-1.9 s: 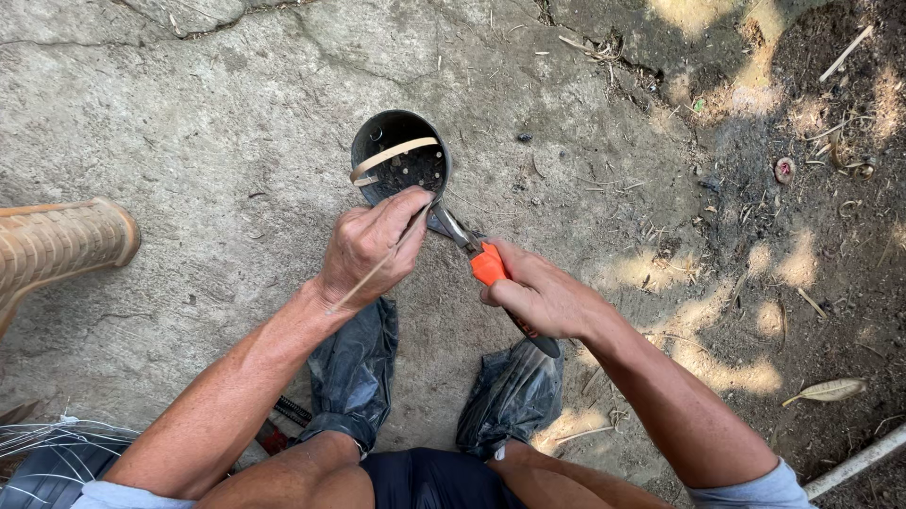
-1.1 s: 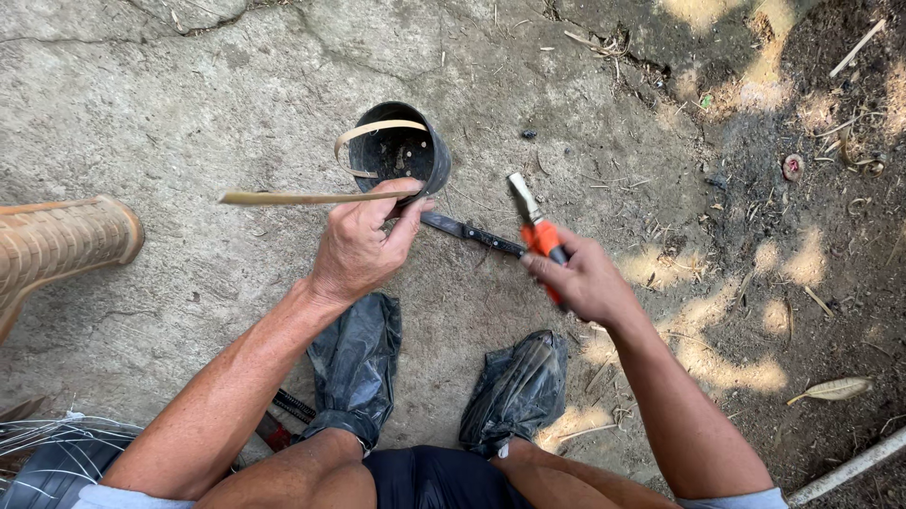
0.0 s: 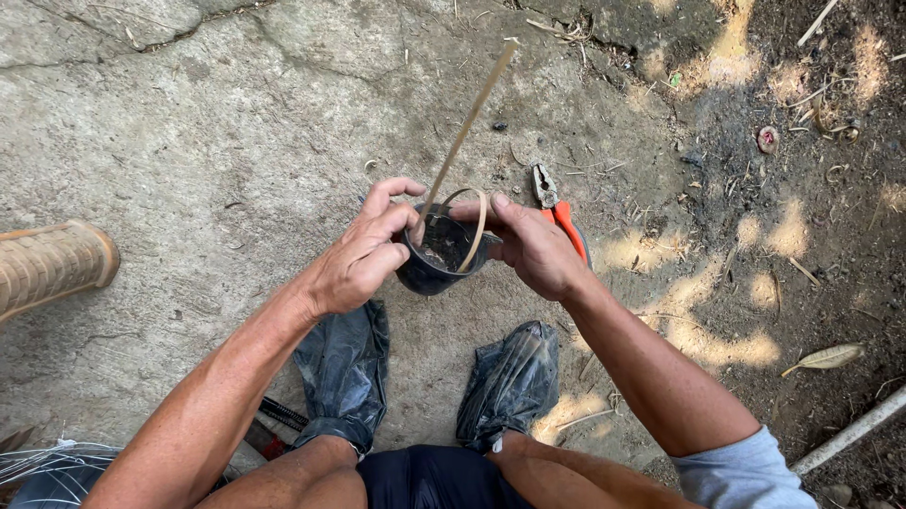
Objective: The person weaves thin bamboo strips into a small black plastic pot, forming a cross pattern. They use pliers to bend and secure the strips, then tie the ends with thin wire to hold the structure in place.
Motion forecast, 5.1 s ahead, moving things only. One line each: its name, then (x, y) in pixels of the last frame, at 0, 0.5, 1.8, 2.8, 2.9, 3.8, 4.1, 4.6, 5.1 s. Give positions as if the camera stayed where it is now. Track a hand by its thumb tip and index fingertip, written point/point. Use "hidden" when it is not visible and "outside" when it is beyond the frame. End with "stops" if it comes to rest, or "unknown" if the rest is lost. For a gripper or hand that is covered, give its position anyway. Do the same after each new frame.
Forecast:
small black plastic pot: (443, 249) (423, 273) (444, 275) (433, 286) (432, 285) (438, 286) (437, 286) (442, 282) (445, 275)
thin bamboo strip: (464, 130) (400, 101) (511, 239) (487, 324) (485, 327) (492, 299) (487, 303) (481, 274) (501, 270)
left hand: (430, 244)/(444, 231) (420, 218)/(457, 207) (444, 257)/(460, 213) (443, 268)/(457, 233) (443, 266)/(457, 236) (442, 268)/(449, 239) (443, 269)/(451, 244) (441, 271)/(449, 238) (447, 271)/(446, 223)
right hand: (487, 178)/(439, 197) (472, 213)/(475, 215) (469, 238)/(468, 214) (491, 388)/(470, 318) (487, 389)/(474, 317) (467, 354)/(489, 297) (466, 342)/(486, 293) (463, 334)/(480, 299) (461, 329)/(481, 303)

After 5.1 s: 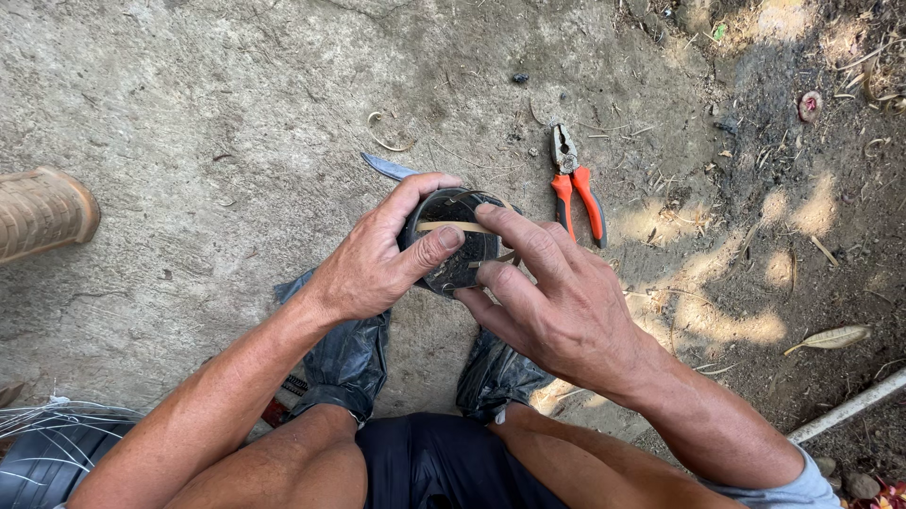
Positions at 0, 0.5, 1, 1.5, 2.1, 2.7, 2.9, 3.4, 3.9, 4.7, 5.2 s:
small black plastic pot: (453, 243) (453, 231) (468, 227) (478, 215) (472, 201) (476, 197) (479, 200) (489, 208) (500, 216) stops
thin bamboo strip: (514, 240) (523, 210) (544, 198) (551, 194) (535, 197) (549, 215) (536, 228) (546, 216) (579, 217) (571, 214) (581, 220)
left hand: (457, 240)/(455, 186) (456, 236)/(449, 173) (457, 313)/(430, 167) (461, 283)/(466, 255) (460, 267)/(454, 247) (465, 261)/(452, 248) (471, 269)/(466, 243) (484, 283)/(472, 254) (480, 291)/(468, 266) (485, 291)/(481, 253) (492, 294)/(473, 261)
right hand: (469, 301)/(491, 275) (496, 295)/(471, 266) (495, 293)/(488, 265) (503, 288)/(488, 258) (512, 285)/(480, 245) (492, 265)/(487, 239) (486, 274)/(515, 198) (501, 285)/(527, 193) (509, 284)/(558, 230) (510, 289)/(542, 238) (516, 288)/(567, 239)

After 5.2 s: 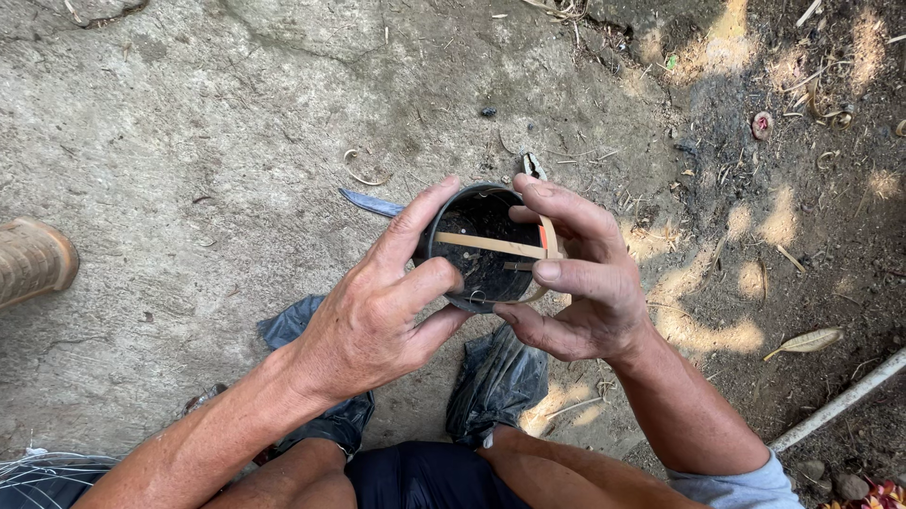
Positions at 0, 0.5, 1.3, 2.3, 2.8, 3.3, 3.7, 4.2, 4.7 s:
small black plastic pot: (480, 247) (480, 248) (478, 248) (478, 241) (470, 244) (466, 244) stops
thin bamboo strip: (551, 246) (547, 256) (536, 261) (525, 251) (507, 247) (500, 254) (494, 248) stops
left hand: (471, 321)/(450, 290) (461, 325)/(444, 299) (459, 318)/(463, 290) (464, 313)/(462, 278) (458, 315)/(460, 288) (459, 318)/(452, 293) (451, 312)/(450, 287) stops
right hand: (494, 313)/(535, 267) (488, 314)/(529, 281) (485, 316)/(519, 286) (505, 292)/(521, 222) (491, 318)/(503, 255) (487, 310)/(499, 245) (488, 295)/(493, 228) stops

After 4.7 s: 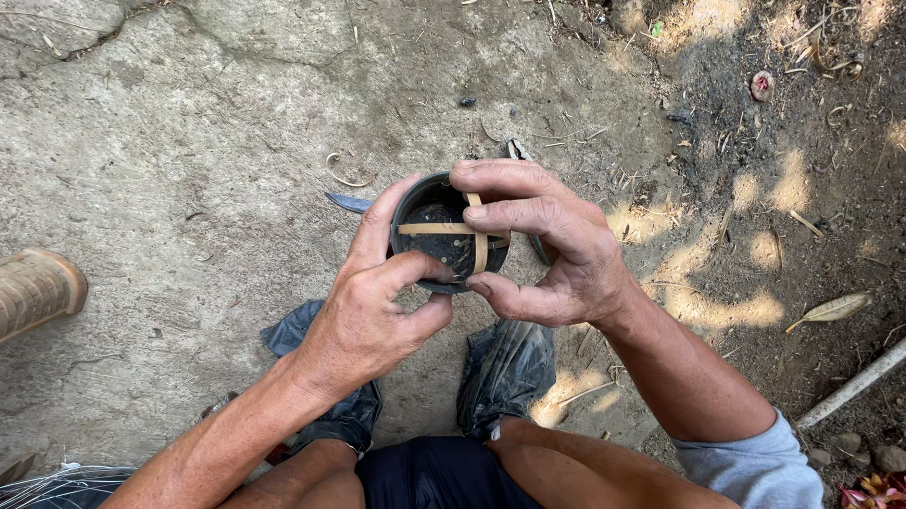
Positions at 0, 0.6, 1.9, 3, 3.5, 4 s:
small black plastic pot: (449, 232) (427, 215) (354, 155) (348, 160) (354, 174) (350, 165)
orange-handled pliers: (518, 151) (518, 151) (471, 261) (453, 273) (460, 295) (466, 284)
thin bamboo strip: (480, 238) (443, 207) (347, 151) (351, 162) (362, 176) (360, 164)
left hand: (445, 302)/(444, 282) (427, 284)/(425, 271) (389, 229)/(375, 219) (385, 226)/(372, 215) (391, 239)/(377, 222) (385, 230)/(371, 216)
right hand: (474, 286)/(472, 218) (525, 203)/(531, 130) (475, 289)/(469, 246) (461, 310)/(459, 267) (466, 334)/(467, 328) (469, 316)/(463, 297)

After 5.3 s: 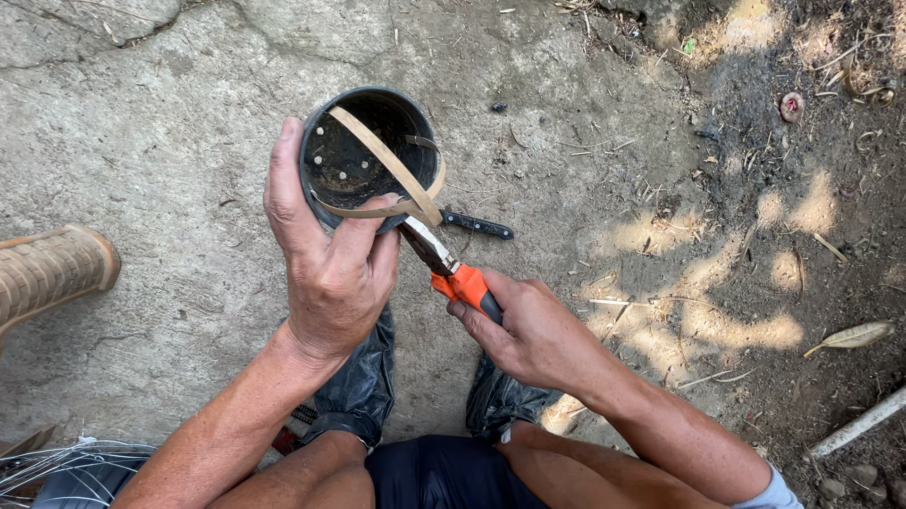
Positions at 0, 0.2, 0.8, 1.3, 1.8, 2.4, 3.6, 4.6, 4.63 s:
small black plastic pot: (369, 160) (372, 164) (398, 192) (400, 191) (372, 164) (397, 158) (394, 166) stops
orange-handled pliers: (457, 280) (458, 280) (477, 295) (482, 289) (505, 248) (533, 199) stops
thin bamboo strip: (392, 163) (395, 165) (424, 200) (425, 189) (373, 156) (389, 150) (388, 168) (381, 147) (382, 147)
left hand: (401, 212)/(397, 201) (401, 212)/(395, 204) (407, 245)/(403, 228) (410, 244)/(412, 219) (399, 226)/(393, 214) (421, 225)/(416, 206) (425, 225)/(424, 203) (428, 224)/(420, 209) (429, 225)/(420, 210)
right hand: (457, 313)/(463, 309) (460, 314)/(470, 312) (480, 332)/(490, 307) (495, 321)/(506, 302) (495, 266)/(496, 259) (449, 232)/(464, 209) (435, 226)/(458, 219) (448, 224)/(452, 208) (449, 225)/(453, 208)

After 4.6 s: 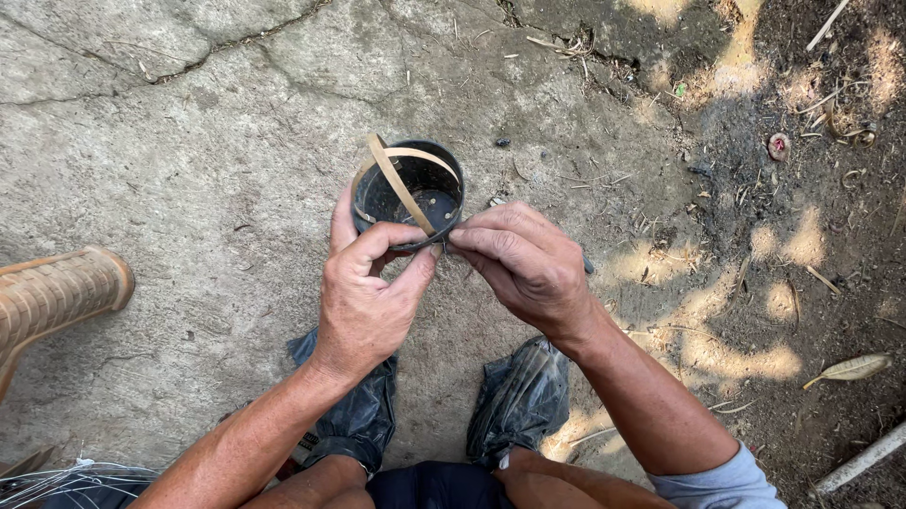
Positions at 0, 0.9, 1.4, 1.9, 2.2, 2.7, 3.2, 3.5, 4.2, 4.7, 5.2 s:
small black plastic pot: (406, 195) (403, 202) (369, 172) (377, 163) (381, 166) (381, 166) (383, 171) (386, 173) (392, 184) (382, 179) (383, 182)
orange-handled pliers: (585, 262) (585, 262) (533, 236) (515, 277) (490, 269) (477, 267) (472, 268) (471, 277) (469, 299) (464, 285) (455, 286)
thin bamboo strip: (392, 178) (389, 185) (348, 159) (382, 152) (397, 156) (406, 160) (411, 163) (414, 166) (409, 182) (399, 173) (407, 177)
left hand: (435, 253)/(427, 238) (427, 256)/(422, 245) (407, 237)/(396, 225) (418, 230)/(410, 216) (419, 232)/(414, 222) (413, 233)/(408, 218) (408, 236)/(406, 218) (412, 236)/(409, 223) (413, 246)/(412, 235) (409, 241)/(406, 229) (407, 240)/(406, 229)
right hand: (454, 253)/(459, 237) (447, 255)/(461, 220) (529, 274)/(541, 200) (500, 299)/(508, 295) (485, 292)/(482, 260) (483, 300)/(472, 253) (482, 305)/(475, 267) (469, 304)/(474, 271) (455, 332)/(461, 342) (460, 305)/(461, 280) (447, 312)/(458, 311)

